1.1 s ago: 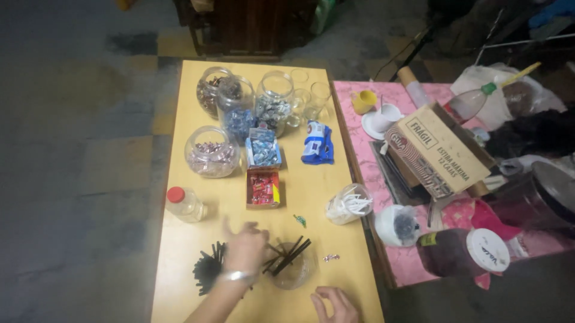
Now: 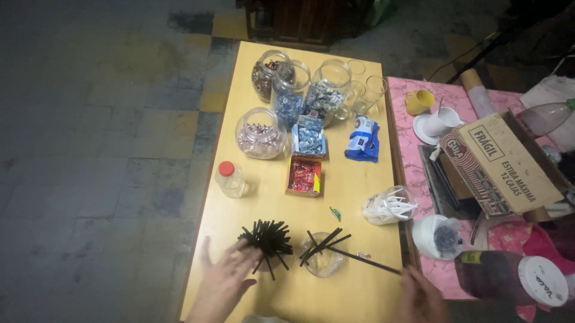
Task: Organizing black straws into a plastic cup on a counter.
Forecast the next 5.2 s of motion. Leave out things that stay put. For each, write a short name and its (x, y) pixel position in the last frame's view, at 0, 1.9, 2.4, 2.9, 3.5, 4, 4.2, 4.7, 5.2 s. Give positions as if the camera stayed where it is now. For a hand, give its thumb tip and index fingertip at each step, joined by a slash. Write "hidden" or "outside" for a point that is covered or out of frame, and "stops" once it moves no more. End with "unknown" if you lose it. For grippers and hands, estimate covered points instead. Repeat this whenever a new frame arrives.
black straw: hidden (327, 246) (327, 246) (327, 246) (341, 250) hidden hidden hidden hidden
black straw: hidden hidden hidden hidden (322, 246) (322, 246) (322, 246) (324, 249) (356, 263)
left hand: (252, 284)/(256, 256) (250, 258)/(241, 235) (259, 265)/(241, 231) (267, 275)/(249, 239) (264, 283)/(222, 231) (246, 266)/(224, 223) (234, 267)/(219, 233) (262, 285)/(228, 240) (254, 272)/(255, 260)

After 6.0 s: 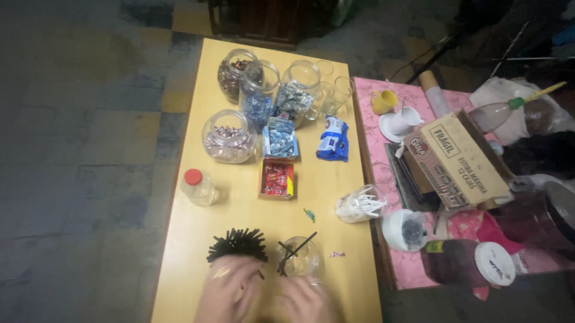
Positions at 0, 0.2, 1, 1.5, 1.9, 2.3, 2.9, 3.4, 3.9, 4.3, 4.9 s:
black straw: (287, 249) (275, 254) (222, 272) hidden hidden hidden hidden hidden hidden hidden hidden
black straw: hidden hidden (297, 277) (309, 271) (321, 269) (287, 265) (300, 248) (328, 264) (350, 282) (257, 256) hidden
black straw: hidden hidden (283, 260) (283, 260) (283, 260) (283, 260) (283, 260) (288, 254) (246, 275) (208, 278) hidden
left hand: (251, 278)/(256, 262) (285, 252)/(289, 242) (184, 292)/(192, 274) (229, 291)/(228, 272) (267, 275)/(226, 246) (236, 250)/(209, 225) (250, 279)/(241, 251) (284, 279)/(283, 264) (209, 302)/(218, 278) (169, 311)/(175, 280) (239, 282)/(246, 270)
right hand: (279, 298)/(281, 282) (318, 294)/(322, 282) (309, 295)/(314, 262) (330, 276)/(329, 269) (358, 278)/(356, 273) (285, 269)/(286, 262) (317, 258)/(323, 250) (341, 263)/(343, 259) (373, 291)/(366, 286) (258, 272)/(260, 268) (296, 282)/(298, 272)

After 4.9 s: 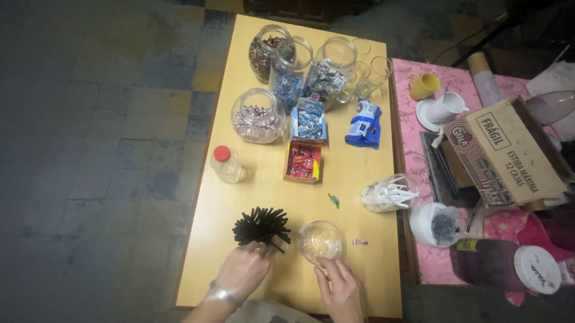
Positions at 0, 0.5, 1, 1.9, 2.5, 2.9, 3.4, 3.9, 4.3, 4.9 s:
clear plastic cup of black straws: (261, 232) (261, 232) (261, 232) (262, 244) (259, 242) (261, 239) (264, 241) (269, 237) (260, 239) (260, 239)
clear cut plastic bottle container: (321, 243) (321, 243) (321, 243) (317, 250) (317, 253) (320, 253) (320, 253) (327, 249) (361, 249) (343, 262)
bunch of black straws: (261, 227) (261, 227) (263, 237) (258, 240) (254, 239) (256, 236) (263, 234) (271, 226) (261, 229) (261, 229)
left hand: (260, 263)/(266, 253) (250, 275)/(240, 209) (272, 263)/(269, 212) (262, 251)/(261, 226) (255, 241)/(257, 224) (257, 228)/(259, 217) (269, 252)/(266, 220) (268, 270)/(251, 209) (268, 279)/(232, 238) (324, 296)/(322, 249)
right hand: (316, 270)/(319, 260) (259, 280)/(294, 233) (254, 243)/(280, 213) (303, 267)/(334, 228) (303, 269)/(332, 231) (299, 256)/(304, 232) (281, 246)/(287, 232) (312, 269)/(347, 229) (399, 259)/(370, 239) (377, 256)/(334, 242)

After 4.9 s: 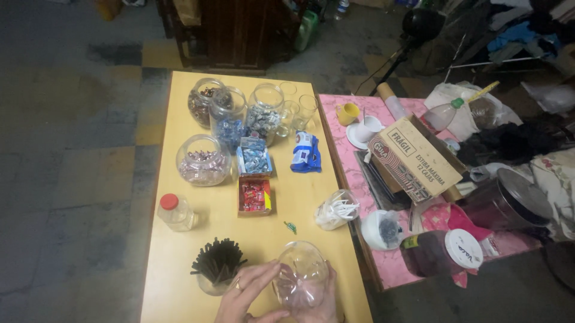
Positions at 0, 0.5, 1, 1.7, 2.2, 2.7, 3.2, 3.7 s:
clear plastic cup of black straws: (218, 272) (218, 272) (218, 272) (218, 272) (217, 271) (216, 268) (209, 265) (212, 257)
clear cut plastic bottle container: (301, 276) (278, 276) (271, 286) (321, 295) (267, 290) stops
bunch of black straws: (218, 260) (218, 260) (218, 260) (218, 260) (220, 261) (220, 256) (210, 253) (211, 248)
black straw: hidden hidden hidden hidden hidden (239, 275) (322, 274) (270, 269)
left hand: (285, 310)/(274, 265) (249, 316)/(252, 297) (230, 318)/(224, 295) (170, 316)/(160, 307) (235, 300)/(195, 257) (231, 285)/(196, 252) (226, 281)/(189, 251) (223, 291)/(170, 263)
right hand: (331, 264)/(292, 261) (302, 251)/(252, 260) (308, 256)/(264, 264) (316, 303)/(314, 261) (260, 313)/(276, 263) (231, 281)/(238, 268) (329, 274)/(325, 272) (286, 277)/(295, 260)

